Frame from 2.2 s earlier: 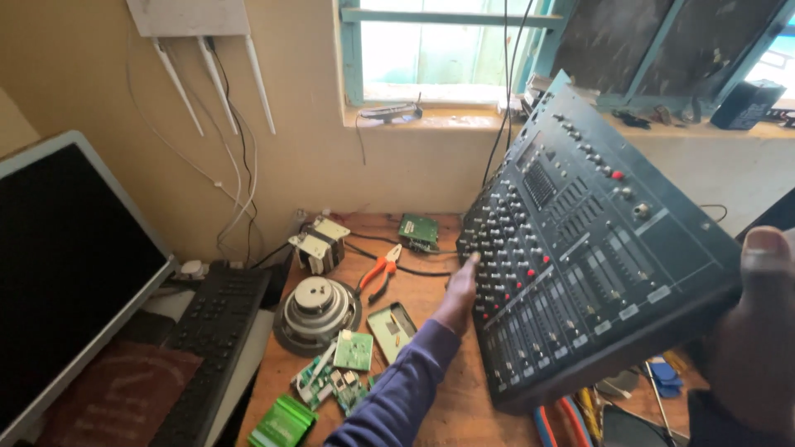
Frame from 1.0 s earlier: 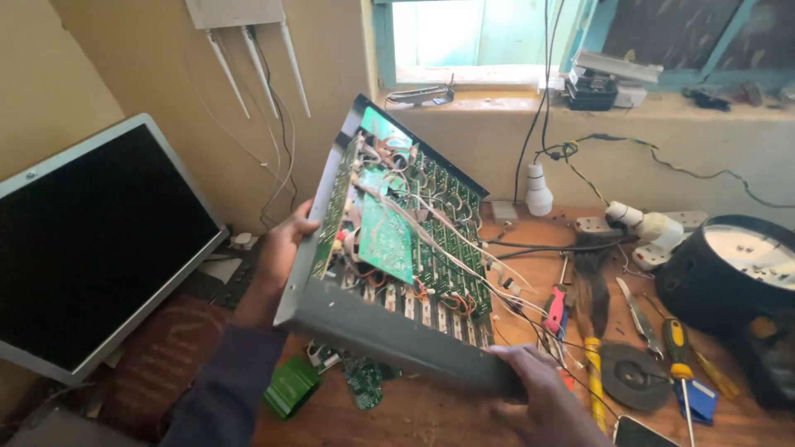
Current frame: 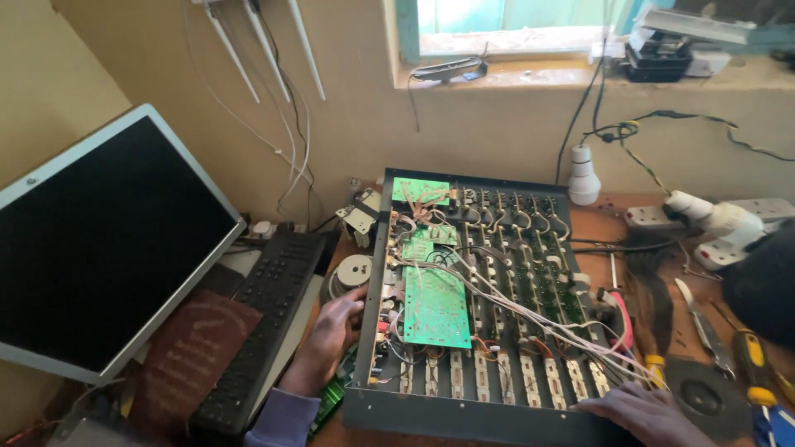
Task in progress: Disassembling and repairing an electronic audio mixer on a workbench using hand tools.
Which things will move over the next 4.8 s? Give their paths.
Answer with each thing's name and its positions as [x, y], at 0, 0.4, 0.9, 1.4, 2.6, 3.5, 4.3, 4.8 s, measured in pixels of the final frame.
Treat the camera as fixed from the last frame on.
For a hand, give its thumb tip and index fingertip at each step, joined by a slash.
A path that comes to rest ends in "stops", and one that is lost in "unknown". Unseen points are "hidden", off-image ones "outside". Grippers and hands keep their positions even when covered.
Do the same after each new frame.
bundle of pale wires with connectors: [522, 313] [522, 313] [522, 313] [522, 313] [522, 313] [522, 313] [544, 312] [446, 142]
left hand: [358, 298]/[377, 282] [358, 273]/[361, 283] [458, 360]/[471, 263] [458, 353]/[475, 248] [463, 354]/[479, 265] [450, 288]/[459, 281] [474, 278]/[478, 279] [441, 154]/[446, 152]
right hand: outside/[572, 401] [535, 261]/[523, 233] [475, 268]/[473, 260] [481, 258]/[473, 267] [491, 283]/[484, 283] [474, 246]/[469, 234] [577, 357]/[577, 355] [516, 141]/[519, 102]

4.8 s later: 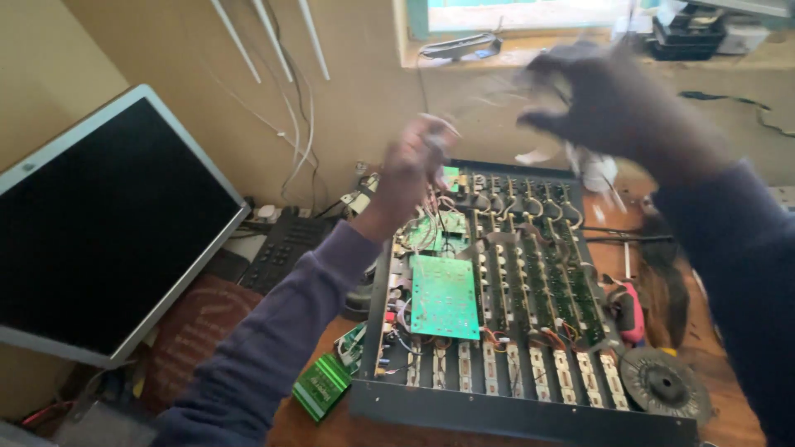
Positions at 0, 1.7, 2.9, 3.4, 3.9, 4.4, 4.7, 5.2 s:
pink and black screwdriver: [630, 298] [683, 188] [494, 201] [500, 207] [495, 204] [508, 208] [507, 209] [501, 211]
bundle of pale wires with connectors: [453, 124] [398, 200] stops
left hand: [447, 136]/[452, 133] [472, 311]/[469, 252] [480, 248]/[478, 250] [490, 244]/[498, 241] [484, 246]/[483, 244] [494, 241]/[496, 238] [497, 241]/[503, 236] [507, 245]/[508, 239]
right hand: [526, 120]/[529, 78] [709, 172]/[716, 182] [490, 178]/[479, 157] [521, 182]/[492, 158] [495, 185]/[486, 151] [508, 169]/[497, 145] [519, 168]/[496, 148] [500, 198]/[498, 143]

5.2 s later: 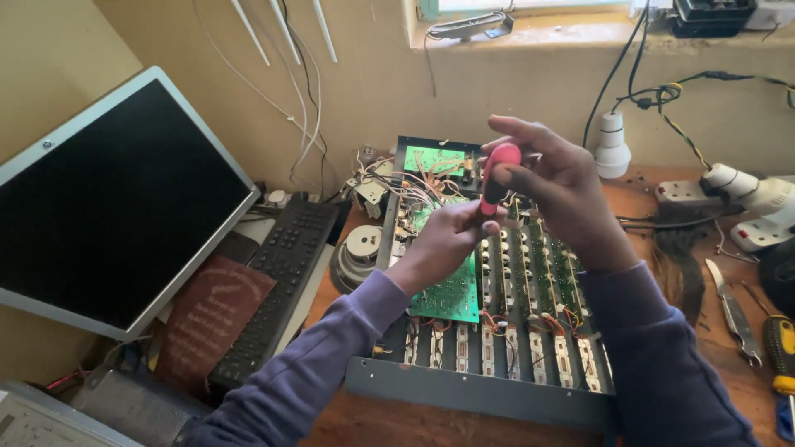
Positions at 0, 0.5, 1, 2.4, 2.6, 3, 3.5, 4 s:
pink and black screwdriver: [494, 190] [492, 185] [483, 193] [493, 187] [486, 191] [507, 193] [515, 197] [521, 193]
left hand: [503, 226]/[504, 221] [504, 227]/[498, 224] [505, 231]/[498, 225] [495, 234]/[495, 229] [496, 248]/[489, 233] [484, 353]/[485, 242] [488, 343]/[486, 238] [496, 351]/[489, 255]
right hand: [491, 175]/[492, 119] [480, 177]/[488, 127] [464, 188]/[479, 140] [500, 171]/[503, 120] [482, 180]/[495, 132] [512, 167]/[510, 129] [510, 167]/[518, 133] [507, 164]/[527, 133]

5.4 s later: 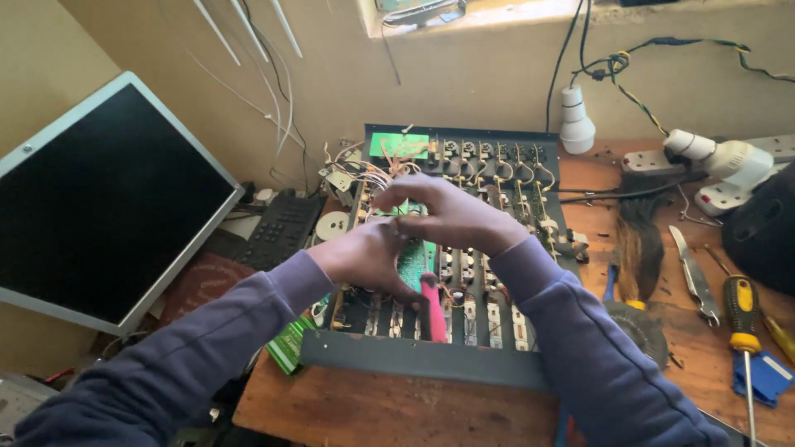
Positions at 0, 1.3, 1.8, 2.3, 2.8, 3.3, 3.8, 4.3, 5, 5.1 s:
pink and black screwdriver: [432, 298] [457, 265] [460, 104] [439, 153] [434, 157] [427, 164] [427, 165] [394, 212] [497, 340] [500, 341]
left hand: [423, 304]/[427, 232] [426, 304]/[433, 209] [415, 307]/[431, 205] [414, 305]/[427, 198] [413, 305]/[427, 187] [412, 302]/[426, 185] [414, 303]/[427, 183] [421, 295]/[433, 195] [417, 303]/[439, 211] [414, 297]/[439, 213]
right hand: [396, 217]/[376, 202] [470, 274]/[445, 254] [456, 118]/[441, 108] [424, 165]/[441, 158] [424, 174]/[429, 152] [404, 157]/[429, 109] [409, 141]/[416, 113] [432, 146]/[400, 136] [508, 340]/[478, 334] [517, 340]/[484, 337]

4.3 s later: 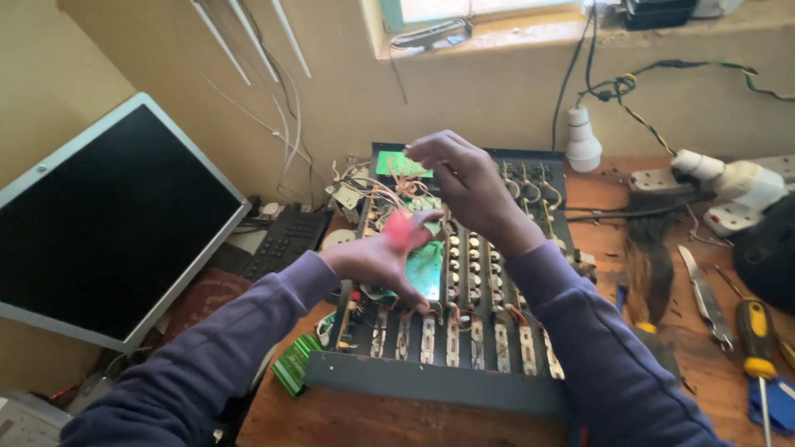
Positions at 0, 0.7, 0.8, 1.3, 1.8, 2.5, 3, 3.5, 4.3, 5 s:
pink and black screwdriver: [404, 231] [507, 361] [511, 362] [493, 235] [453, 178] [454, 176] [449, 176] [453, 184] [439, 181] [439, 184]
left hand: [430, 314]/[441, 212] [425, 322]/[448, 229] [423, 316]/[448, 230] [421, 323]/[443, 220] [422, 337]/[438, 219] [418, 331]/[432, 212] [387, 251]/[392, 183] [425, 333]/[432, 219] [430, 323]/[438, 207] [431, 317]/[438, 206]
right hand: [442, 166]/[409, 155] [518, 361]/[488, 355] [528, 361]/[494, 358] [512, 254]/[496, 236] [441, 198]/[468, 112] [445, 194]/[465, 117] [433, 184]/[459, 122] [451, 186]/[444, 145] [437, 161]/[423, 123] [431, 161]/[421, 132]

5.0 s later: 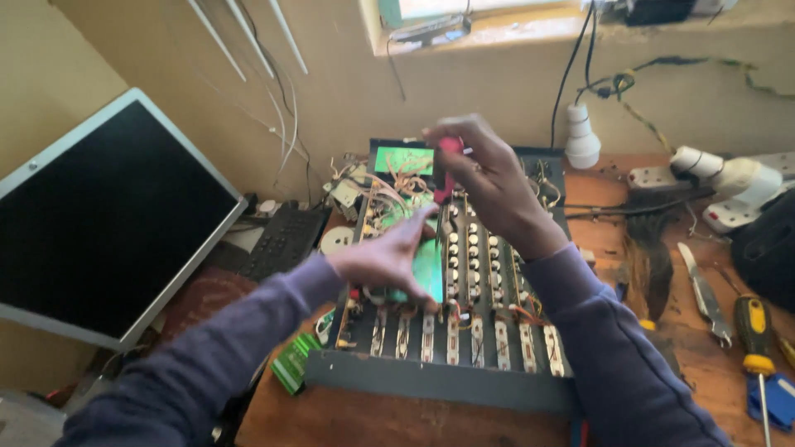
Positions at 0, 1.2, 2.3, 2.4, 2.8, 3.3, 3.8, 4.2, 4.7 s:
left hand: [437, 316]/[442, 204] [442, 315]/[445, 218] [452, 230]/[461, 226] [451, 225]/[460, 222] [457, 226]/[441, 223] [460, 223]/[455, 222] [452, 221]/[439, 217] [453, 227]/[453, 217] [450, 222]/[453, 220]
right hand: [438, 158]/[427, 128] [423, 173]/[418, 141] [427, 168]/[423, 140] [436, 160]/[426, 128] [417, 184]/[426, 136] [422, 174]/[435, 121] [417, 180]/[431, 124] [440, 168]/[439, 117] [439, 168]/[447, 111]

